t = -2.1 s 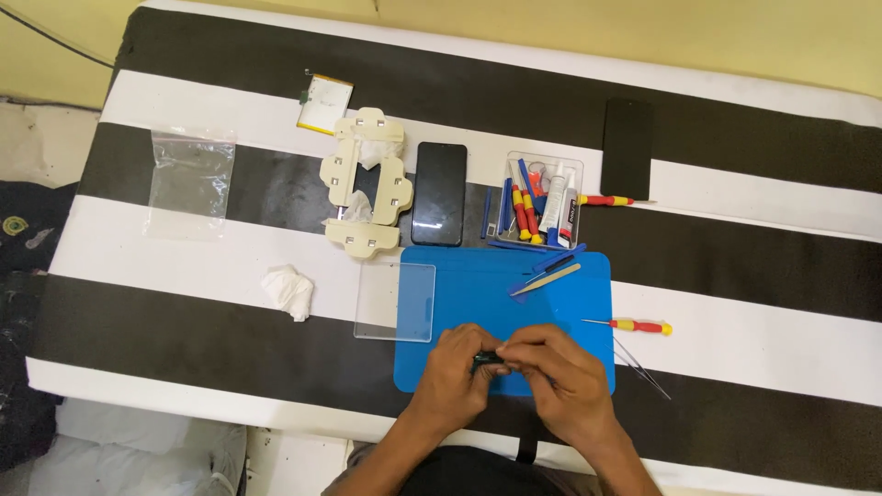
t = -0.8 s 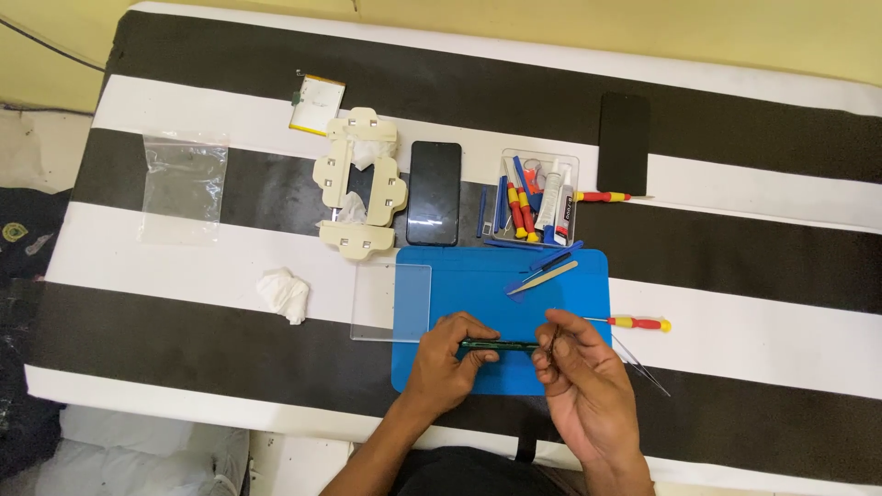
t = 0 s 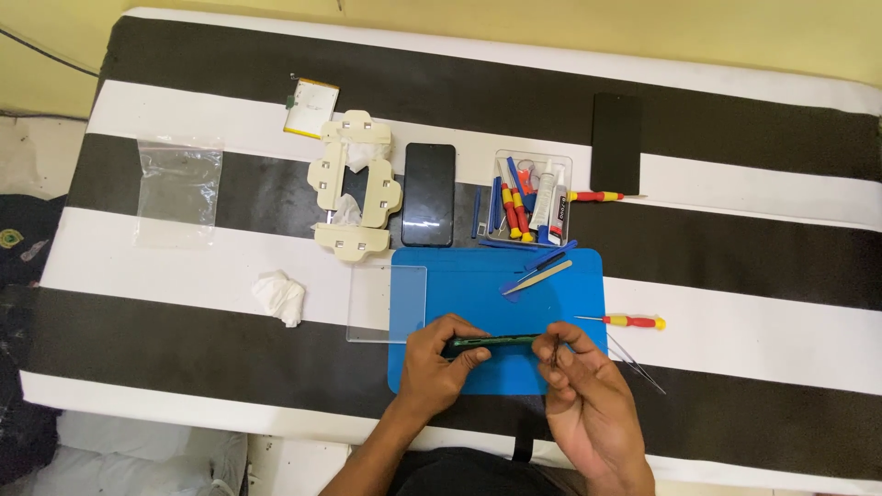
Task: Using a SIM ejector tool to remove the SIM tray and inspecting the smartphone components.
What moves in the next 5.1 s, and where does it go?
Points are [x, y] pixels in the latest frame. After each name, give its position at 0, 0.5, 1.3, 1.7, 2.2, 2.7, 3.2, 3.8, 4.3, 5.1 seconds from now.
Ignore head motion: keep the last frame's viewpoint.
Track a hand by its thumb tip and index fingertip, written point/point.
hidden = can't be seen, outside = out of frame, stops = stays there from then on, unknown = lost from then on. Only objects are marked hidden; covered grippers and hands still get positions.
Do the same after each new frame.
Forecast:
dark green smartphone: [510, 340] [514, 344] [508, 440] [506, 440] [512, 441] [517, 436] [512, 433] [498, 404] [511, 343] [498, 340]
small dark SIM tray: [555, 354] [563, 371] [581, 409] [567, 401] [560, 403] [547, 422] [537, 417] [512, 392] [488, 317] [484, 306]
left hand: [489, 348]/[485, 338] [487, 348]/[481, 341] [563, 414]/[573, 397] [559, 411]/[556, 398] [545, 404]/[546, 397] [478, 348]/[495, 316] [472, 346]/[485, 311] [461, 329]/[467, 297] [458, 309]/[482, 289] [477, 325]/[466, 281]
right hand: [563, 353]/[552, 330] [567, 367]/[560, 355] [583, 405]/[600, 399] [569, 417]/[590, 411] [554, 404]/[571, 378] [553, 429]/[569, 426] [540, 426]/[556, 428] [516, 396]/[530, 408] [494, 335]/[499, 315] [493, 307]/[490, 301]

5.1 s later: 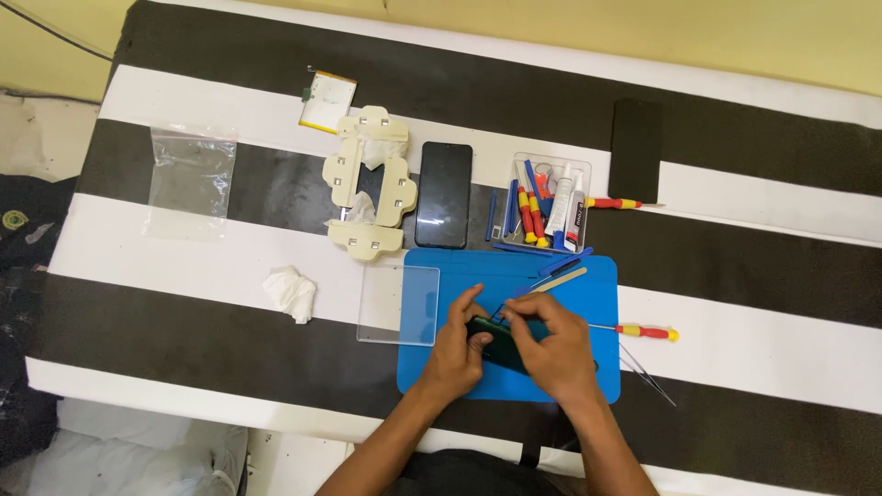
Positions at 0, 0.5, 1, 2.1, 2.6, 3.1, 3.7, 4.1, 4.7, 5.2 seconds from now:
dark green smartphone: [510, 347] [524, 355] [522, 355] [509, 350] [524, 354] [534, 352] [538, 355] [537, 350] [537, 360] [525, 369]
small dark SIM tray: [499, 313] [505, 323] [506, 322] hidden hidden hidden hidden hidden hidden [594, 365]
left hand: [489, 331]/[480, 286] [490, 332]/[491, 293] [498, 332]/[488, 288] [495, 333]/[490, 291] [494, 344]/[495, 337] [498, 334]/[498, 341] [493, 338]/[498, 342] [501, 343]/[502, 340] [491, 345]/[500, 351] [496, 368]/[494, 364]
right hand: [508, 314]/[505, 308] [518, 325]/[512, 323] [518, 325]/[502, 304] [503, 334]/[483, 315] [495, 341]/[485, 319] [499, 352]/[486, 337] [497, 355]/[482, 338] [501, 352]/[487, 337] [499, 364]/[481, 349] [605, 369]/[613, 363]

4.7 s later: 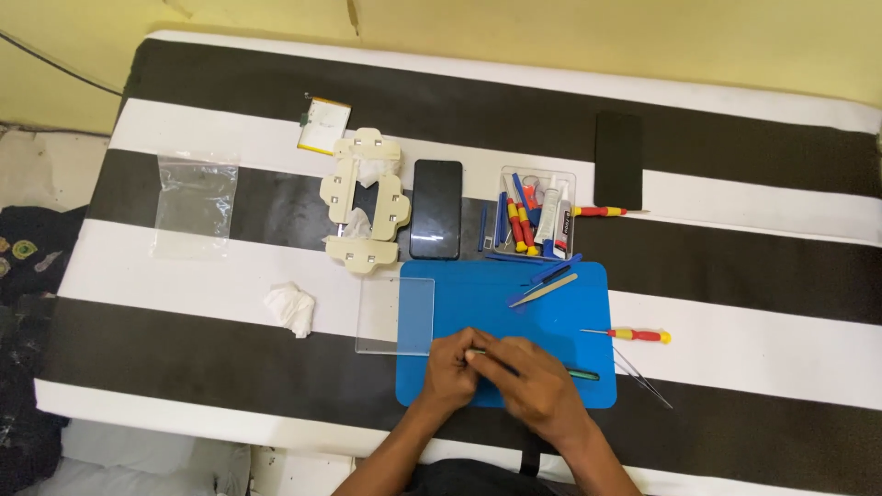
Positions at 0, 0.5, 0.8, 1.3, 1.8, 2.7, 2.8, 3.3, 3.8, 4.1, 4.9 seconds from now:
dark green smartphone: [532, 364] [527, 368] [526, 362] [514, 370] [510, 373] [518, 380] stops
small dark SIM tray: hidden [584, 364] [589, 327] [539, 299] [509, 337] [496, 311] [494, 309] [502, 313] [545, 352] [550, 361] [551, 369]
left hand: [483, 348]/[493, 355] [491, 372]/[489, 368] [487, 371]/[484, 365] [480, 400]/[483, 383] [474, 382]/[489, 354] [492, 319]/[498, 304] [490, 317]/[494, 300] [499, 320]/[501, 299] [531, 357]/[540, 338] [533, 362]/[545, 344] [531, 364]/[547, 347]
right hand: [492, 367]/[473, 352] [595, 367]/[603, 360] [596, 333]/[605, 315] [548, 312]/[547, 305] [525, 337]/[519, 333] [534, 296]/[524, 284] [533, 299]/[525, 281] [532, 297]/[527, 295] [561, 356]/[560, 348] [557, 364]/[551, 352] [561, 368]/[552, 364]

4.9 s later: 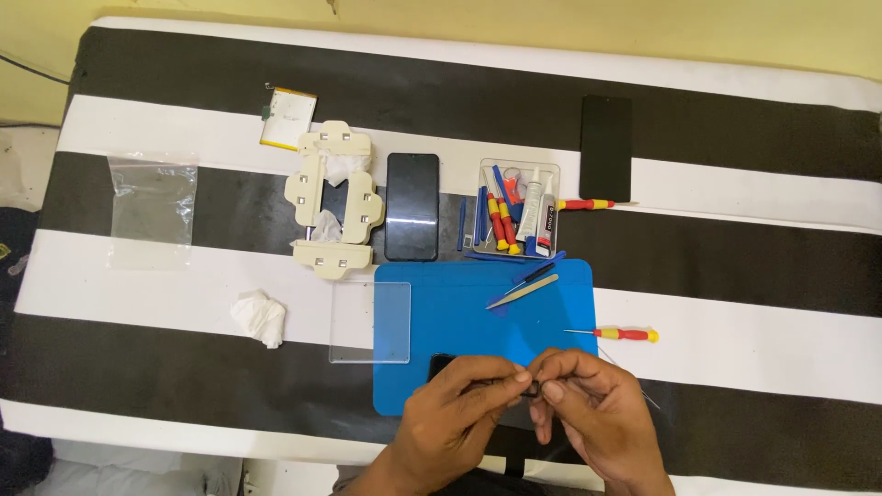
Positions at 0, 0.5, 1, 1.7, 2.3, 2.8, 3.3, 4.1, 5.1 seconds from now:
dark green smartphone: [502, 411] [502, 411] [502, 411] [502, 411] [502, 411] [493, 397] [493, 400] [500, 362] [479, 361]
small dark SIM tray: [531, 390] [532, 391] [526, 391] [522, 393] [507, 360] [540, 369] [547, 372] [550, 355] [489, 371]
left hand: [508, 388]/[523, 374] [505, 392]/[524, 377] [510, 392]/[520, 377] [504, 390]/[517, 377] [451, 383]/[449, 330] [475, 369]/[473, 362] [410, 396]/[451, 366] [440, 358]/[464, 342] [461, 352]/[477, 354]
right hand: [543, 384]/[533, 380] [549, 384]/[539, 384] [542, 388]/[539, 389] [537, 393]/[527, 388] [524, 367]/[517, 358] [555, 376]/[552, 367] [566, 381]/[561, 371] [568, 360]/[568, 347] [493, 393]/[491, 382]

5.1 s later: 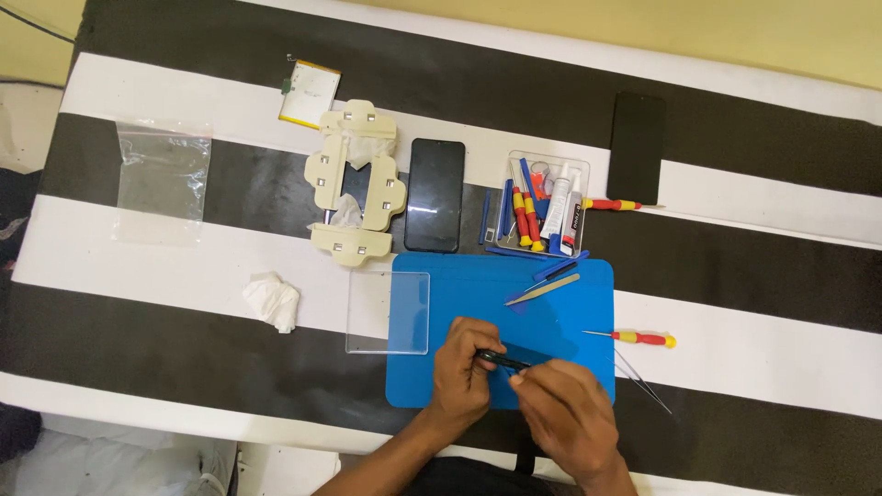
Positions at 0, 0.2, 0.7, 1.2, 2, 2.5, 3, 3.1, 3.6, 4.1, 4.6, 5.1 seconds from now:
dark green smartphone: [515, 365] [518, 365] [517, 366] [540, 358] [529, 351] [535, 361] [548, 373] [551, 377] [544, 388] [541, 382] [539, 379] [545, 375]
small dark SIM tray: [513, 372] [508, 371] [511, 372] [535, 367] [510, 361] [538, 374] [546, 390] [544, 391] [527, 391] [528, 388] [523, 384] [524, 376]
left hand: [486, 351]/[501, 353] [481, 352]/[499, 351] [489, 362]/[505, 360] [489, 359]/[503, 354] [483, 357]/[500, 356] [477, 360]/[493, 358] [483, 374]/[501, 369] [485, 377]/[501, 370] [492, 384]/[507, 372] [494, 378]/[510, 368] [496, 375]/[512, 368] [503, 365]/[514, 360]
right hand: [516, 395]/[515, 383] [513, 389]/[515, 383] [512, 387]/[516, 376] [536, 372]/[540, 366] [508, 375]/[517, 365] [539, 381]/[549, 379] [543, 390]/[555, 394] [544, 391]/[555, 391] [521, 394]/[531, 391] [524, 392]/[531, 389] [521, 391]/[527, 385] [519, 385]/[523, 376]

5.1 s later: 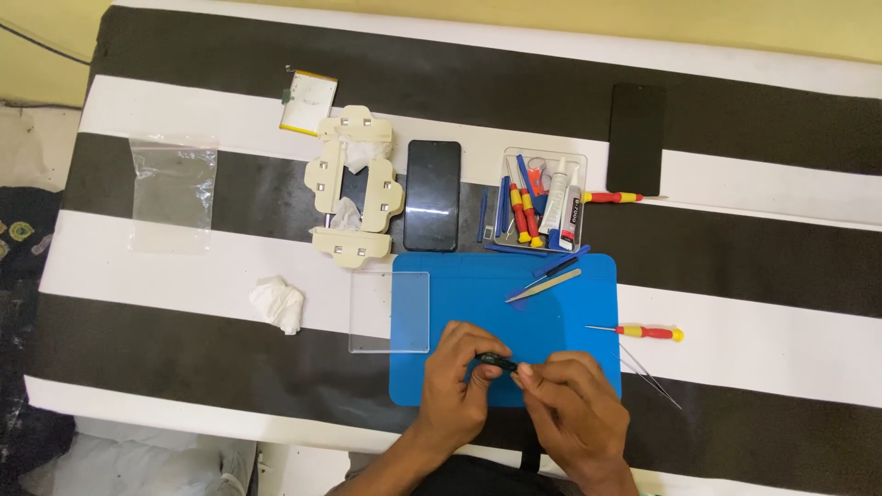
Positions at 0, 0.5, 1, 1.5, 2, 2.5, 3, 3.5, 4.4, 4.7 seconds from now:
dark green smartphone: [509, 365] [511, 361] [509, 362] [505, 358] [487, 356] [471, 361] [502, 359] [516, 362] [515, 373] [511, 371]
small dark SIM tray: [515, 372] [521, 365] [516, 365] [514, 359] [540, 302] [488, 272] stops
left hand: [495, 361]/[509, 356] [502, 358]/[512, 349] [499, 360]/[510, 348] [493, 359]/[506, 346] [443, 330]/[456, 328] [425, 343]/[441, 335] [451, 331]/[464, 326] [470, 346]/[481, 332] [479, 366]/[480, 362] [476, 360]/[473, 355]
right hand: [515, 381]/[519, 373] [521, 373]/[531, 369] [519, 375]/[524, 367] [514, 368]/[520, 359] [556, 305]/[554, 300] [518, 274]/[522, 258] [522, 403]/[523, 354] [551, 390]/[544, 357] [539, 312]/[532, 293] [488, 226]/[486, 213]

